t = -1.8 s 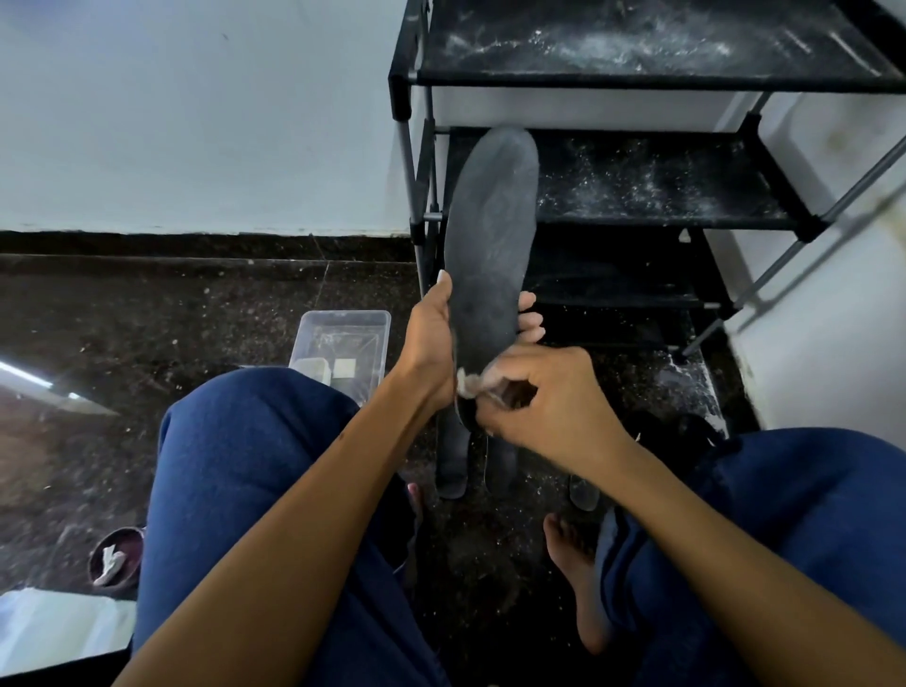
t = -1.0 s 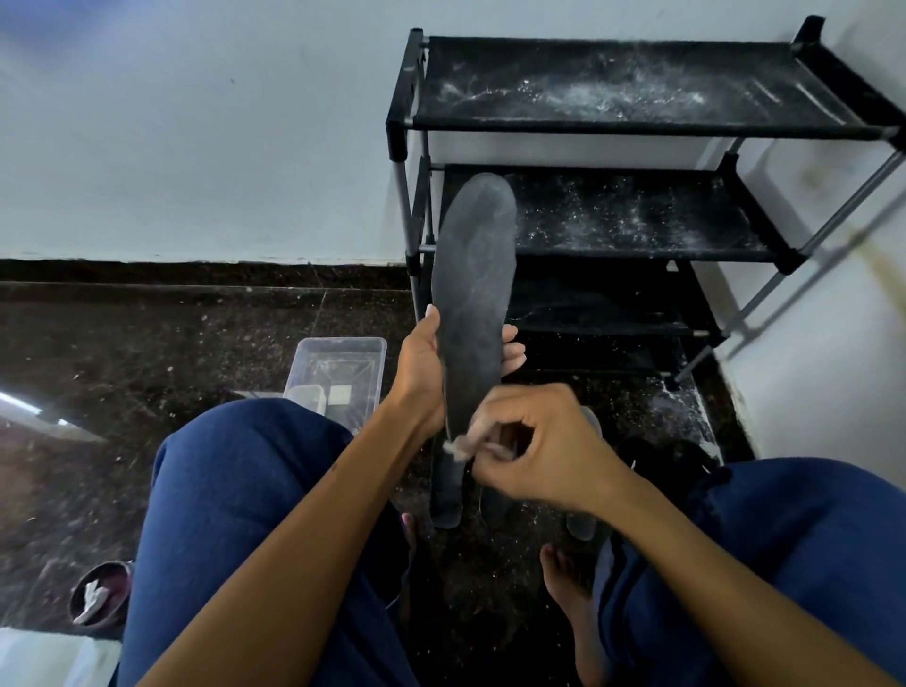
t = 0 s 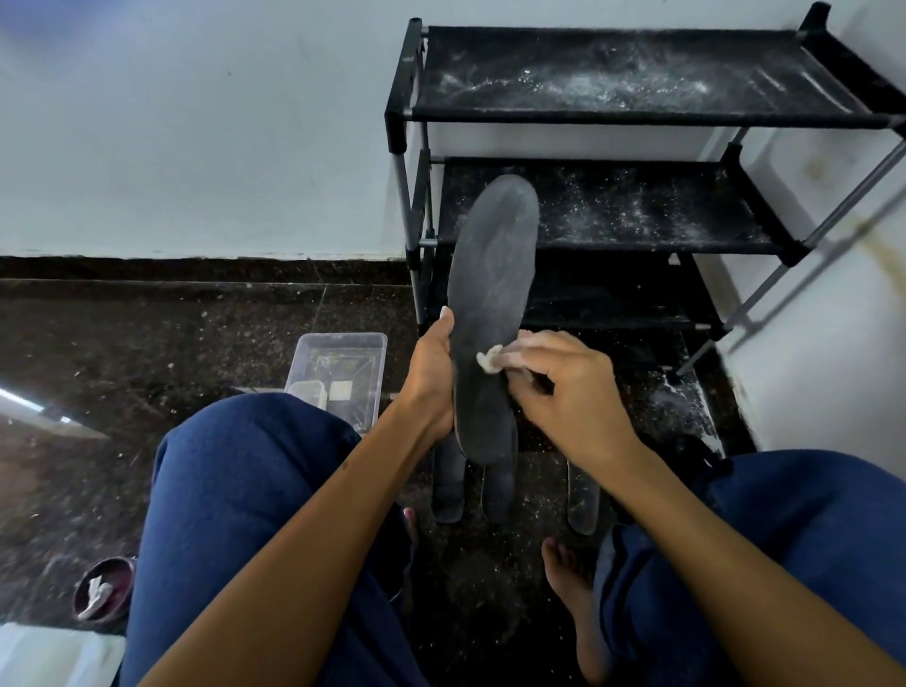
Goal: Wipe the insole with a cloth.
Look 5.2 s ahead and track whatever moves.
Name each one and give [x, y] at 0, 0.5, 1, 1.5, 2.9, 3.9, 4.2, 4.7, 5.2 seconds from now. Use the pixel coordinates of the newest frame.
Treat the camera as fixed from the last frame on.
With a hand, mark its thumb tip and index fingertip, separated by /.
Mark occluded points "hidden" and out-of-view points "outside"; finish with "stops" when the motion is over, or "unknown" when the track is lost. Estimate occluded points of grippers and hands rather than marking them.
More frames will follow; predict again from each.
dark grey insole: [490, 319] [503, 329] [483, 319] [524, 366] [545, 443] [544, 485] stops
grey insole with white dust: [582, 493] [582, 493] [582, 493] [582, 493] [586, 422] [578, 405] [589, 366] [532, 433] [540, 316]
small crumpled white cloth: [490, 360] [528, 310] [475, 458] [576, 421] hidden [583, 455] [589, 409] [559, 447] [604, 285]
left hand: [451, 313]/[519, 332] [471, 309]/[526, 333] [441, 301]/[514, 325] [503, 329]/[531, 377] [543, 473]/[532, 474] [557, 438]/[562, 438] [548, 377]/[555, 393] [443, 312]/[521, 344] [479, 281]/[569, 316]
right hand: [508, 368]/[494, 363] [548, 323]/[533, 305] [485, 458]/[476, 459] [576, 427]/[545, 401] [577, 469]/[577, 476] [579, 462]/[580, 458] [588, 407]/[585, 405] [555, 444]/[537, 439] [602, 286]/[602, 260]

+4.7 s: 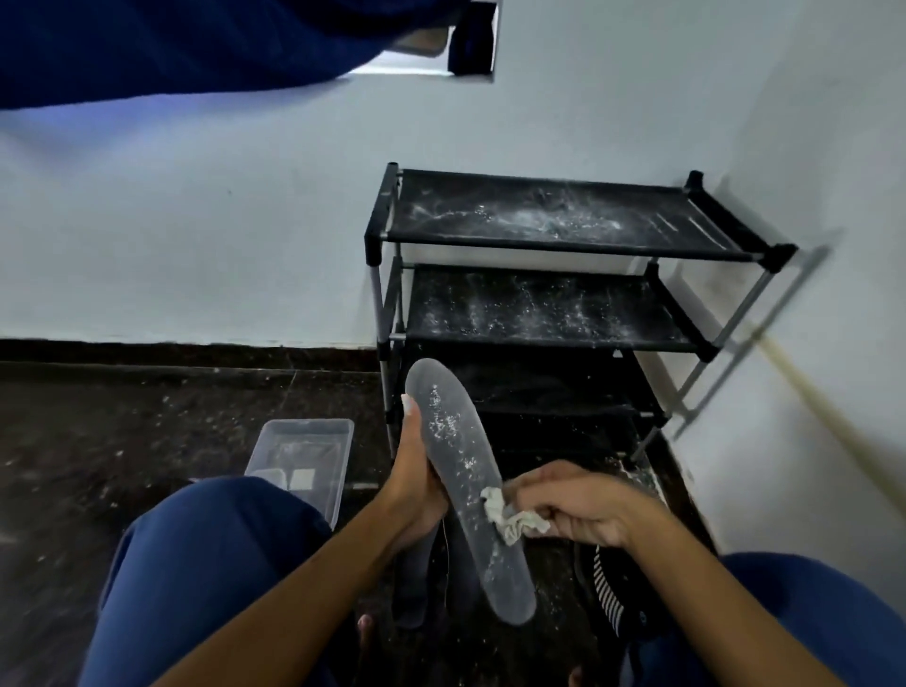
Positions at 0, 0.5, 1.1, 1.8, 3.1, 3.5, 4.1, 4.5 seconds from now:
grey insole with white dust: [470, 484] [479, 447] [474, 482] [470, 492] [464, 489] [460, 484] stops
small crumpled white cloth: [511, 518] [538, 372] [460, 420] [475, 376] [466, 391] [446, 408] [443, 420] [501, 386]
left hand: [405, 396]/[475, 424] [437, 370]/[515, 399] [461, 398]/[515, 423] [442, 390]/[527, 439] [440, 398]/[524, 479] [417, 380]/[516, 427] [413, 378]/[504, 431] [448, 386]/[523, 438]
right hand: [507, 516]/[492, 512] [537, 373]/[535, 352] [474, 420]/[457, 411] [488, 384]/[476, 369] [477, 401]/[470, 387] [462, 419]/[443, 407] [456, 430]/[447, 420] [510, 393]/[504, 385]

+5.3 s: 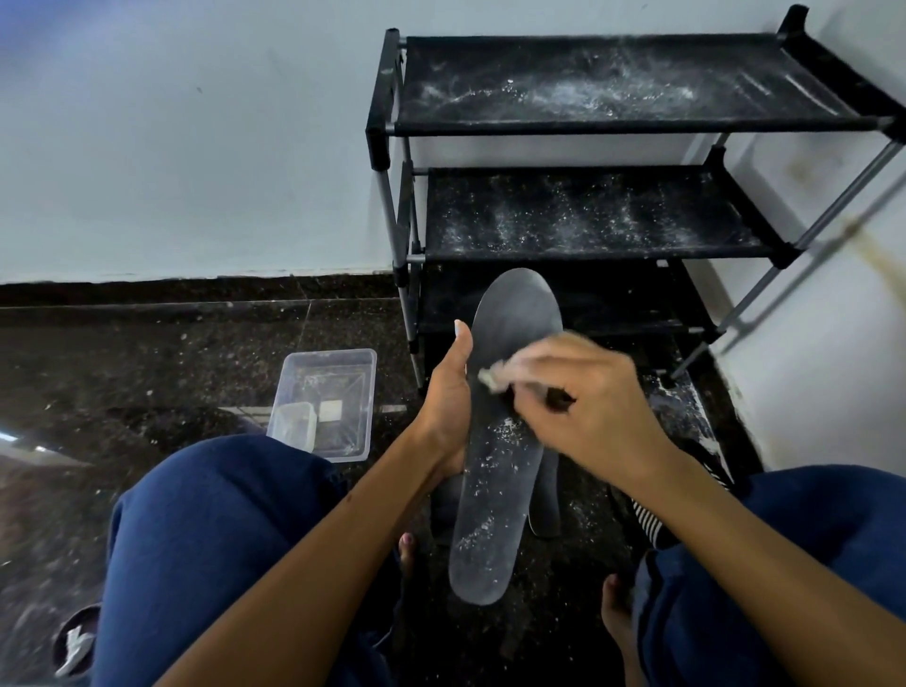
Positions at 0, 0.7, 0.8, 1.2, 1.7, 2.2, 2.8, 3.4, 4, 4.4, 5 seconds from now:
grey insole with white dust: [504, 436] [511, 453] [509, 457] [511, 445] [503, 438] [499, 421] [502, 415] [499, 424] [502, 424] [503, 434] [496, 426]
small crumpled white cloth: [493, 377] [476, 381] [476, 398] [490, 359] [479, 400] [526, 329] [518, 343] [509, 381] [531, 338] [523, 334] [496, 391]
left hand: [470, 319]/[555, 357] [457, 322]/[556, 362] [458, 321]/[549, 364] [467, 320]/[557, 362] [459, 315]/[542, 364] [477, 316]/[555, 350] [450, 313]/[544, 351] [454, 317]/[545, 362] [459, 323]/[547, 353] [459, 325]/[560, 362] [451, 320]/[534, 363]
right hand: [518, 380]/[496, 372] [495, 394]/[476, 382] [493, 412]/[472, 407] [510, 372]/[490, 356] [495, 406]/[475, 404] [547, 339]/[535, 327] [539, 352]/[522, 341] [524, 383]/[514, 386] [544, 335]/[548, 323] [529, 356]/[532, 335] [504, 395]/[497, 400]

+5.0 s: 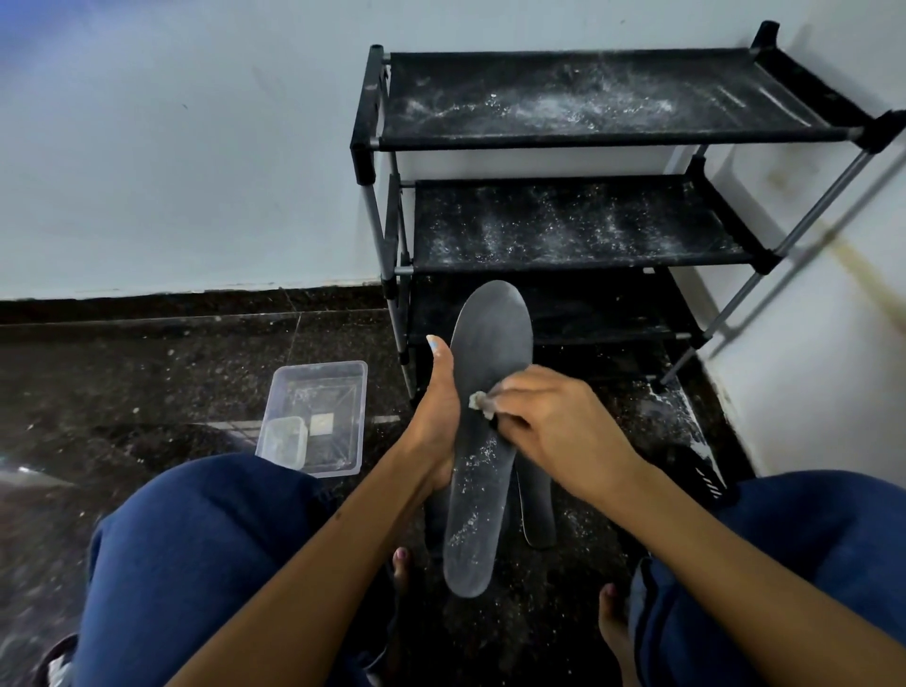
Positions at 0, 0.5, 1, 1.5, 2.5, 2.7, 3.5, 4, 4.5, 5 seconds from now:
grey insole with white dust: [484, 438] [479, 422] [486, 397] [484, 391] [484, 403] [502, 392] [499, 390] [500, 393] [488, 367] [475, 347]
small crumpled white cloth: [483, 402] [471, 409] [470, 438] [455, 446] [474, 384] [488, 371] [500, 369] [501, 364] [492, 376] [453, 468]
left hand: [437, 332]/[521, 373] [430, 322]/[522, 367] [432, 324]/[540, 376] [433, 326]/[529, 372] [436, 321]/[525, 361] [459, 330]/[539, 373] [457, 332]/[545, 373] [463, 337]/[547, 380] [449, 326]/[520, 358] [427, 317]/[526, 350]
right hand: [491, 407]/[484, 411] [484, 416]/[476, 417] [493, 433]/[468, 431] [475, 451]/[451, 458] [498, 392]/[483, 377] [508, 384]/[496, 371] [508, 378]/[502, 382] [506, 364]/[507, 377] [508, 386]/[489, 357] [469, 464]/[451, 469]

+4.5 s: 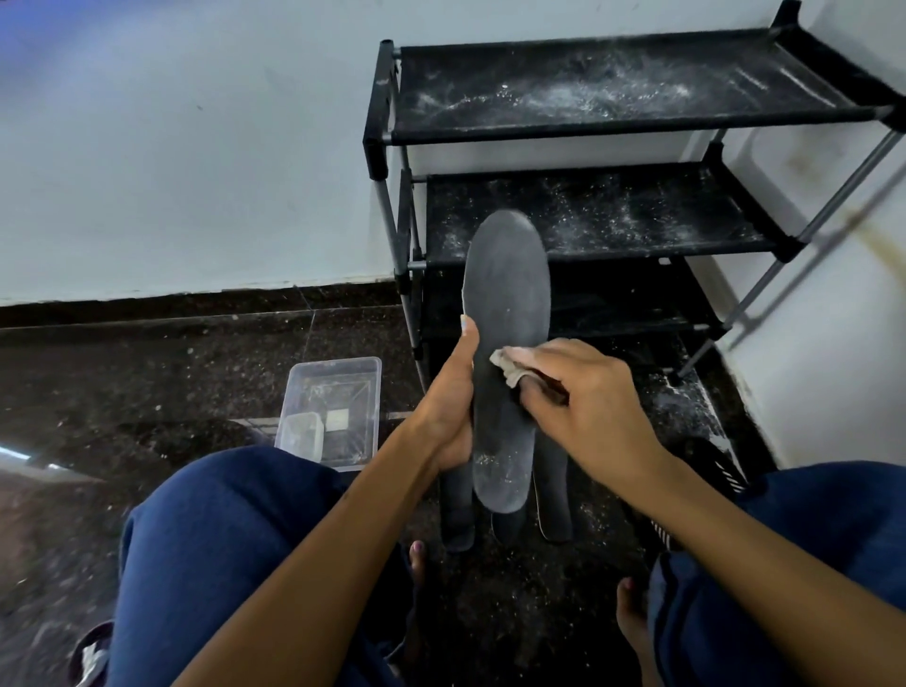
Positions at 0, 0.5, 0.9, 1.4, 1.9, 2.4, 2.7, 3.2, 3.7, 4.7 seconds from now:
grey insole with white dust: [505, 358] [492, 338] [512, 306] [513, 301] [489, 298] [467, 298] [490, 301] [484, 308] [477, 303] [449, 295]
small crumpled white cloth: [510, 367] [473, 458] [485, 414] [494, 384] [487, 478] [472, 470] [506, 355] [486, 457] [484, 452] [490, 411]
left hand: [466, 318]/[538, 349] [444, 309]/[544, 340] [472, 313]/[565, 362] [469, 305]/[553, 346] [449, 306]/[538, 333] [426, 298]/[518, 321] [461, 310]/[537, 342] [450, 308]/[527, 340] [439, 305]/[522, 340] [413, 306]/[504, 338]
right hand: [526, 377]/[506, 348] [488, 455]/[471, 459] [497, 415]/[478, 412] [515, 389]/[495, 382] [507, 473]/[487, 479] [491, 459]/[475, 466] [530, 364]/[512, 350] [493, 463]/[482, 469] [486, 455]/[480, 460] [498, 418]/[486, 407]

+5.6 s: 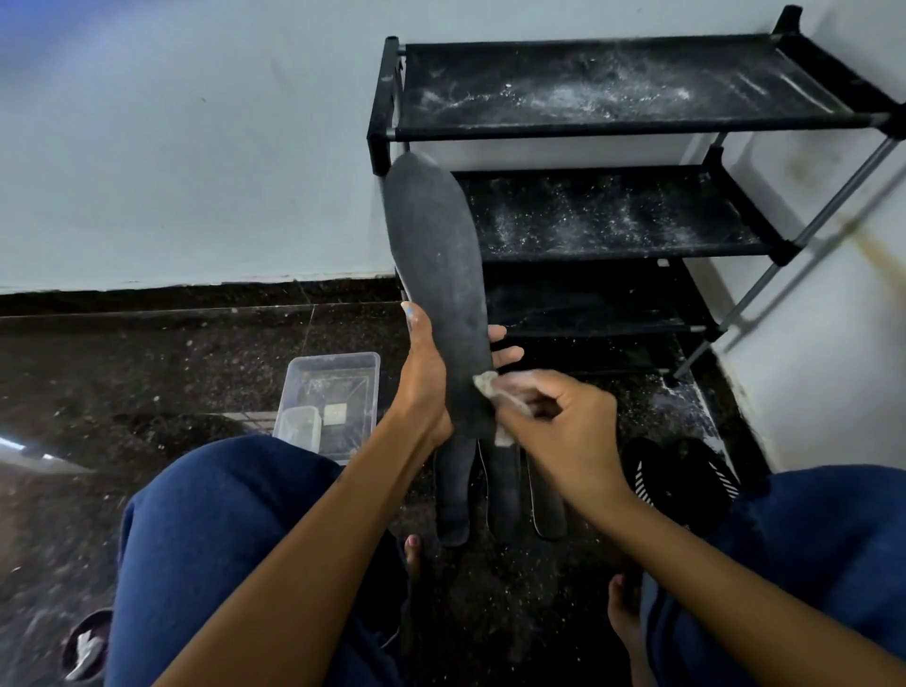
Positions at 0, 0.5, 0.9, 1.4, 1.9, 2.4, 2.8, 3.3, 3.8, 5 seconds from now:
grey insole with white dust: [450, 295] [490, 305] [465, 302] [476, 315] [517, 345] [526, 357] [542, 402] [536, 377] [563, 427] [568, 389]
small crumpled white cloth: [494, 391] [485, 383] [460, 468] [481, 417] [545, 323] [536, 349] [566, 332] [501, 430] [579, 313] hidden
left hand: [411, 301]/[502, 332] [453, 310]/[535, 354] [430, 301]/[509, 325] [441, 315]/[524, 358] [494, 331]/[547, 361] [506, 341]/[563, 403] [565, 406]/[575, 379] [473, 326]/[554, 355] [549, 367]/[604, 359] [534, 364]/[580, 349]
right hand: [497, 405]/[489, 384] [493, 394]/[483, 371] [474, 479]/[462, 466] [494, 431]/[482, 424] [565, 338]/[554, 323] [552, 356]/[540, 346] [575, 347]/[557, 319] [505, 431]/[495, 426] [594, 321]/[578, 306] [651, 328]/[638, 324]

